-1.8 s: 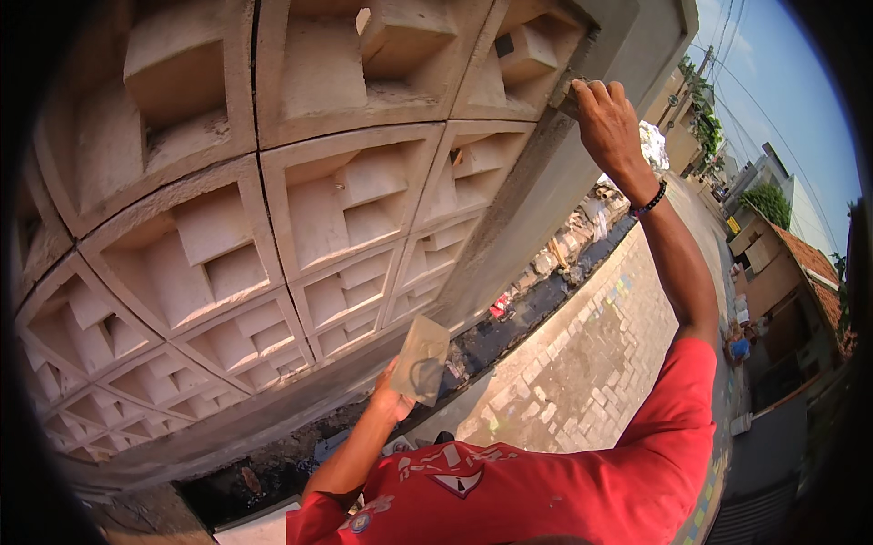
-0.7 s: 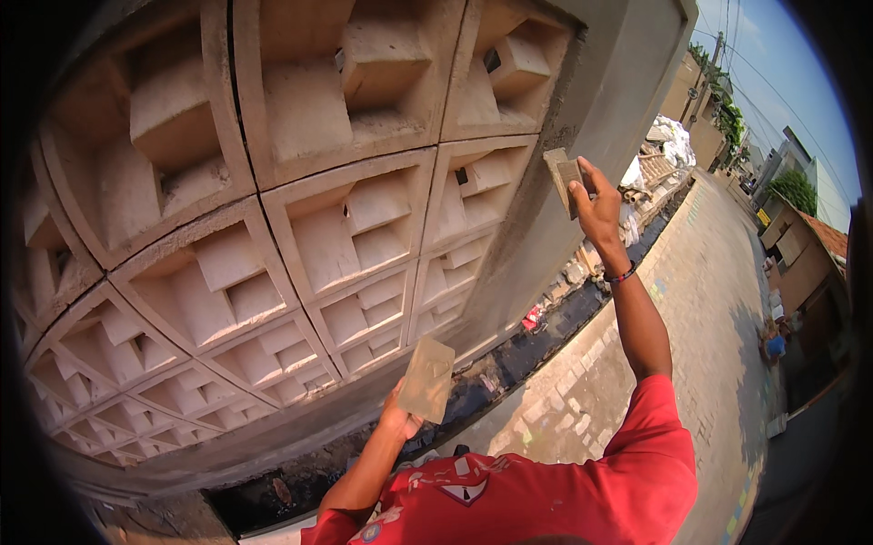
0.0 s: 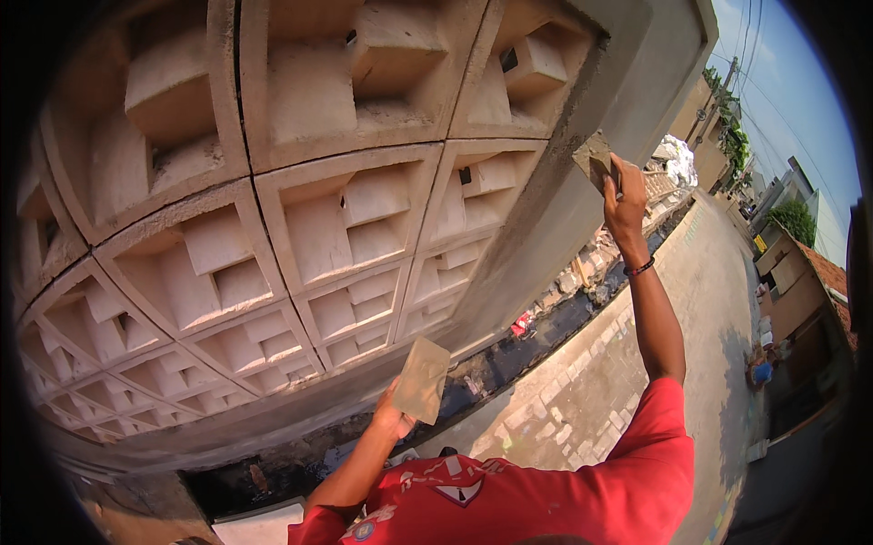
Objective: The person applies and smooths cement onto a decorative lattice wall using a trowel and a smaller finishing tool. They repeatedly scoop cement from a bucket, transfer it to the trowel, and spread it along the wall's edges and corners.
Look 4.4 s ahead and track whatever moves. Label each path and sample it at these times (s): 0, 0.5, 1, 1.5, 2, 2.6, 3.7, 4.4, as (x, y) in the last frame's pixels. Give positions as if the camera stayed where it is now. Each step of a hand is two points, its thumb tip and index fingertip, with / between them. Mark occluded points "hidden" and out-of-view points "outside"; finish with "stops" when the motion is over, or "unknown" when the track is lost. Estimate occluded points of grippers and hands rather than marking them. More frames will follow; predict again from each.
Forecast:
small cement finishing trowel: (596, 161) (565, 143) (589, 88) (581, 110) (575, 118) (599, 70) (598, 72) (620, 70)
right hand: (608, 175)/(610, 152) (577, 161)/(566, 139) (608, 108)/(594, 85) (604, 126)/(590, 99) (591, 135)/(578, 114) (623, 81)/(605, 57) (628, 81)/(612, 65) (637, 84)/(639, 62)

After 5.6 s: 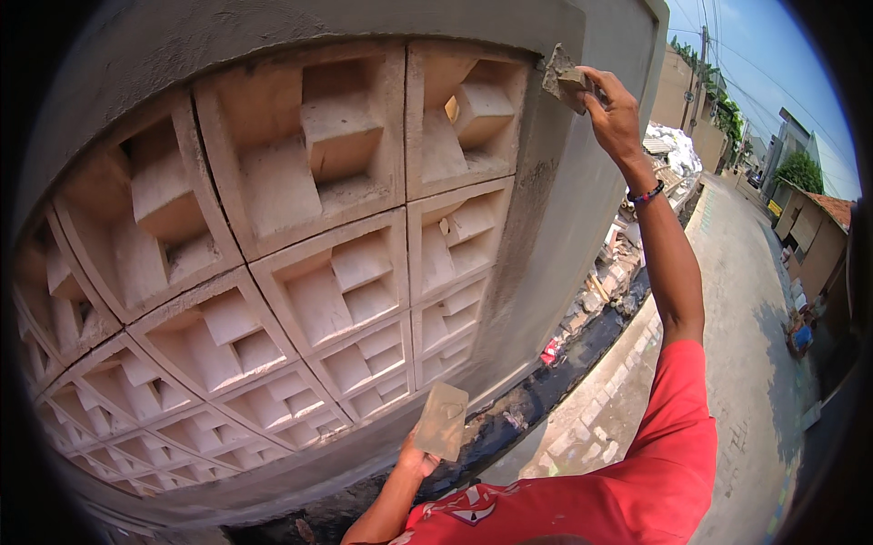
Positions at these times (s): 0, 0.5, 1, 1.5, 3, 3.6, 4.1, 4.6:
small cement finishing trowel: (565, 78) (570, 89) (554, 87) (546, 119) (542, 92) (580, 87) (549, 184) (550, 98)
right hand: (587, 95)/(581, 72) (591, 106)/(587, 82) (584, 100)/(566, 76) (571, 116)/(548, 99) (568, 88)/(549, 74) (593, 82)/(594, 60) (567, 175)/(566, 149) (578, 112)/(558, 89)

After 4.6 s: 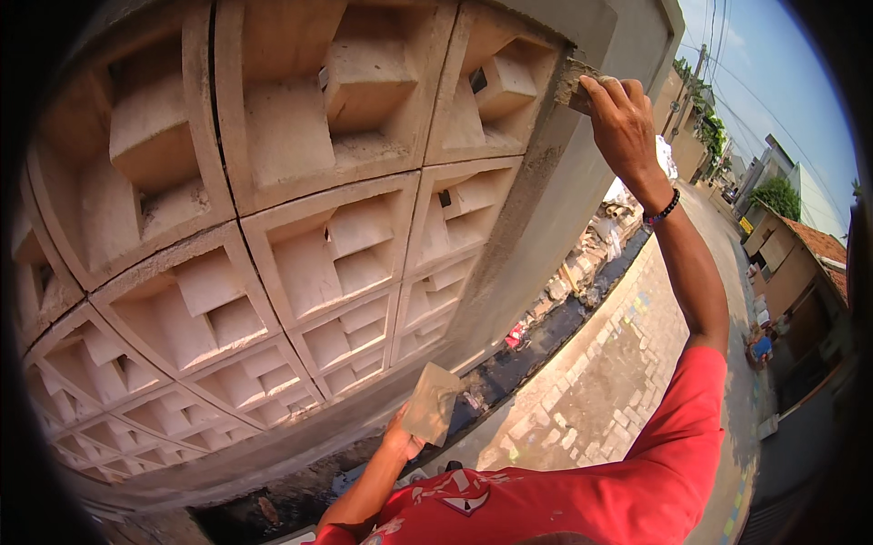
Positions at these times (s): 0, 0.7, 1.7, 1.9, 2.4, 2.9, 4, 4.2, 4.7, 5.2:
small cement finishing trowel: (576, 87) (568, 77) (552, 124) (523, 201) (601, 72) (544, 177) (583, 126) (571, 102) (526, 194) (584, 102)
large rectangular plastering trowel: (431, 403) (431, 400) (432, 404) (431, 404) (410, 407) (405, 412) (421, 408) (432, 405) (439, 406) (429, 405)
left hand: (420, 404)/(427, 397) (421, 400)/(428, 393) (421, 402)/(427, 393) (419, 404)/(426, 397) (398, 407)/(406, 402) (394, 414)/(403, 410) (411, 409)/(416, 401) (420, 407)/(425, 398) stops
right hand: (600, 105)/(586, 80) (597, 85)/(580, 63) (569, 137)/(557, 124) (544, 201)/(534, 189) (615, 71)/(620, 58) (557, 181)/(560, 163) (601, 147)/(605, 120) (595, 120)/(588, 93) (546, 195)/(535, 181) (612, 96)/(589, 78)

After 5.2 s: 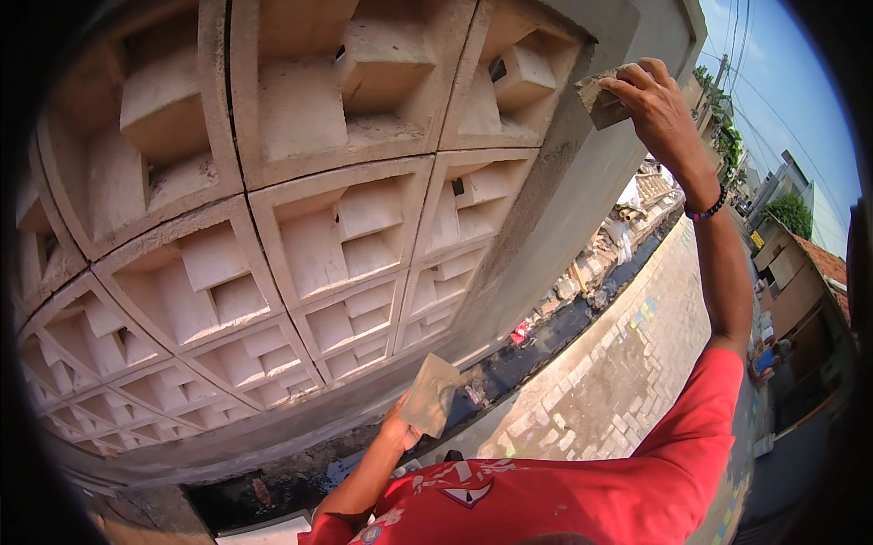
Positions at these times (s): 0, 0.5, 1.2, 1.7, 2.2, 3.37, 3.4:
small cement finishing trowel: (604, 98) (613, 110) (590, 164) (601, 95) (600, 74) (598, 124) (596, 123)
large rectangular plastering trowel: (430, 395) (434, 395) (403, 399) (405, 405) (413, 411) (402, 417) (403, 417)
left hand: (419, 393)/(427, 385) (421, 394)/(430, 387) (390, 399)/(401, 394) (391, 405)/(403, 400) (398, 406)/(412, 402) (387, 414)/(398, 409) (387, 414)/(398, 409)
right hand: (633, 94)/(610, 74) (621, 122)/(639, 112) (603, 172)/(602, 177) (589, 101)/(613, 107) (588, 78)/(614, 81) (599, 129)/(618, 131) (595, 127)/(615, 129)

